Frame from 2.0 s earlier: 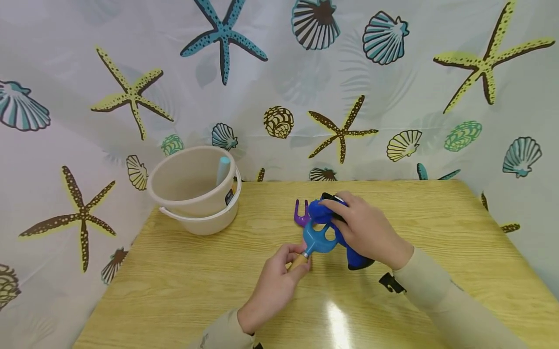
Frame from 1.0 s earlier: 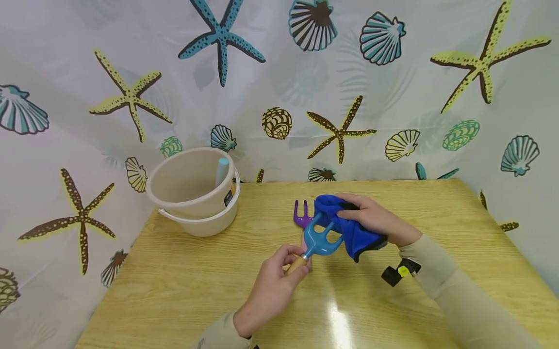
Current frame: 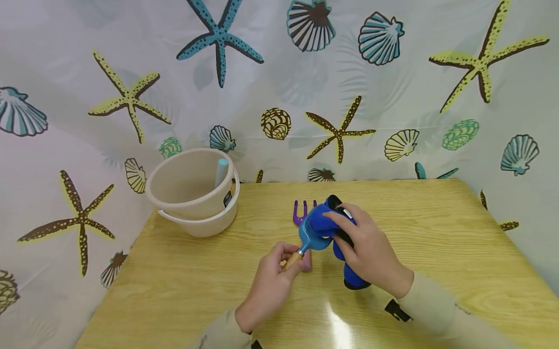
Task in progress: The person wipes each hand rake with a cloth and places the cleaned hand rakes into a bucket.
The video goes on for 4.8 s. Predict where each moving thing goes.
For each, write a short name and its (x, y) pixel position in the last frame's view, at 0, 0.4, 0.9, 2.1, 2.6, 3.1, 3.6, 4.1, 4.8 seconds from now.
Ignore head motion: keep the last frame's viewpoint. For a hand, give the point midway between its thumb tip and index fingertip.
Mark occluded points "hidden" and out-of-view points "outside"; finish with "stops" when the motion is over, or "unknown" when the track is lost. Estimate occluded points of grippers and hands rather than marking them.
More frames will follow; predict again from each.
blue hand rake with wooden handle: (307, 244) (308, 249) (311, 250) (293, 263) (312, 254) (305, 248) (302, 246) (311, 248) (316, 251)
blue cloth with black trim: (339, 238) (352, 233) (357, 219) (320, 245) (316, 234) (327, 244) (321, 239) (327, 227) (325, 220)
right hand: (330, 221) (340, 206) (341, 193) (313, 243) (312, 234) (325, 247) (321, 246) (325, 230) (323, 224)

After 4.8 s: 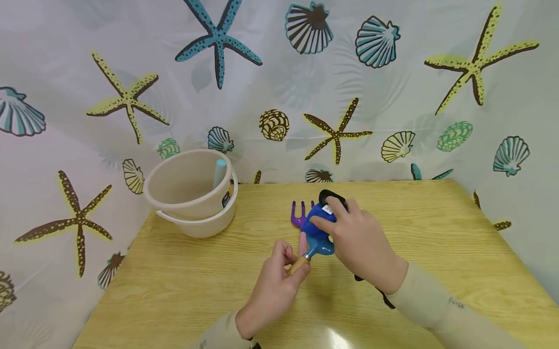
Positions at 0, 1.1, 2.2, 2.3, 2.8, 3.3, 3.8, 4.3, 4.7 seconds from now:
blue hand rake with wooden handle: (314, 250) (307, 244) (310, 248) (309, 248) (299, 259) (309, 249) (304, 242) (294, 255) (306, 244)
blue cloth with black trim: (323, 220) (336, 222) (336, 234) (333, 233) (307, 238) (336, 233) (341, 238) (314, 245) (348, 233)
right hand: (321, 224) (330, 219) (319, 212) (319, 218) (301, 235) (320, 208) (330, 220) (309, 244) (329, 205)

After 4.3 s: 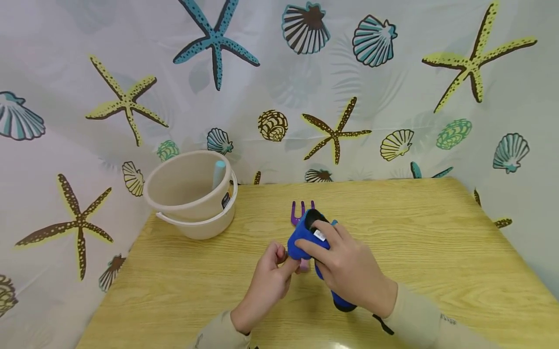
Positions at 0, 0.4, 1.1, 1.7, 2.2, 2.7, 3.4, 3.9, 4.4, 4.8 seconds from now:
blue hand rake with wooden handle: (293, 255) (306, 244) (307, 246) (316, 258) (312, 248) (298, 256) (307, 266) (304, 242) (305, 249) (302, 238)
blue cloth with black trim: (314, 245) (347, 233) (359, 228) (359, 238) (362, 232) (314, 246) (317, 238) (324, 237) (326, 227) (320, 232)
left hand: (293, 252) (296, 256) (297, 257) (303, 266) (301, 259) (301, 257) (308, 263) (298, 252) (298, 252) (295, 248)
right hand: (308, 243) (328, 204) (339, 202) (336, 214) (340, 204) (309, 247) (318, 244) (322, 248) (322, 238) (319, 243)

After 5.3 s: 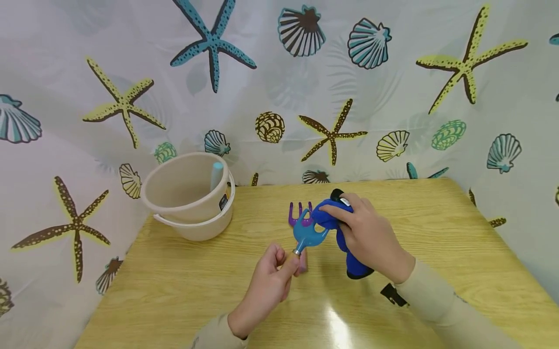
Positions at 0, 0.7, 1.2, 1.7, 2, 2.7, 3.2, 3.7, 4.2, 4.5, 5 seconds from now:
blue hand rake with wooden handle: (302, 243) (305, 246) (308, 249) (312, 254) (311, 253) (259, 207) (188, 157) (176, 176) (191, 195) (199, 191) (207, 187)
blue cloth with black trim: (339, 228) (314, 231) (323, 225) (322, 225) (344, 229) (366, 239) (365, 244) (370, 253) (367, 258) (372, 260) (373, 261)
left hand: (293, 254) (299, 257) (300, 260) (303, 264) (299, 265) (253, 213) (188, 162) (174, 177) (195, 184) (208, 186) (219, 176)
right hand: (329, 215) (310, 220) (315, 218) (308, 212) (320, 203) (345, 209) (341, 213) (342, 219) (339, 224) (344, 226) (345, 228)

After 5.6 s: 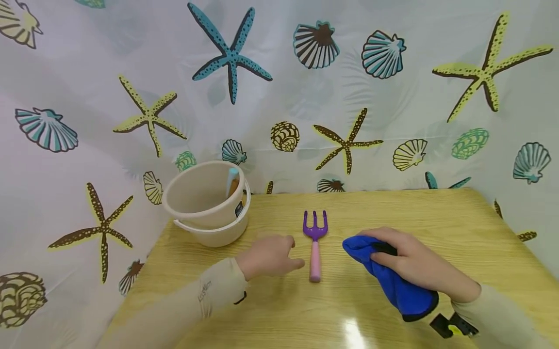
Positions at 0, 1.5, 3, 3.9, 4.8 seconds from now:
purple hand rake with pink handle: (315, 244) (306, 239) (316, 260) stops
blue cloth with black trim: (390, 275) (387, 279) (337, 256) (334, 262) (337, 228)
left hand: (298, 251) (308, 251) (318, 271) stops
right hand: (360, 239) (359, 243) (323, 248) (324, 254) (337, 230)

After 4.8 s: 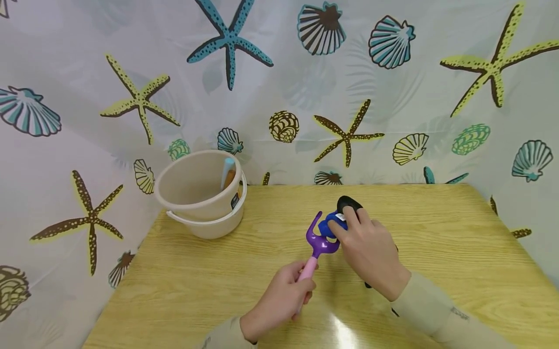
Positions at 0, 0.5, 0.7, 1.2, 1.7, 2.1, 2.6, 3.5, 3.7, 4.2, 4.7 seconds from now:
purple hand rake with pink handle: (314, 258) (312, 257) (310, 256) (310, 256) (313, 262) (314, 263) (316, 267) (320, 267) (320, 266) (320, 268) (315, 262)
blue cloth with black trim: (337, 224) (348, 220) (345, 227) (336, 259) (341, 232) (346, 209) (330, 231) (322, 219) (324, 216) (324, 223) (322, 233)
left hand: (317, 270) (316, 268) (315, 268) (315, 267) (316, 272) (318, 275) (321, 281) (323, 280) (323, 280) (322, 281) (319, 276)
right hand: (336, 226) (346, 223) (339, 233) (326, 254) (336, 236) (342, 216) (328, 237) (326, 223) (328, 217) (327, 229) (323, 243)

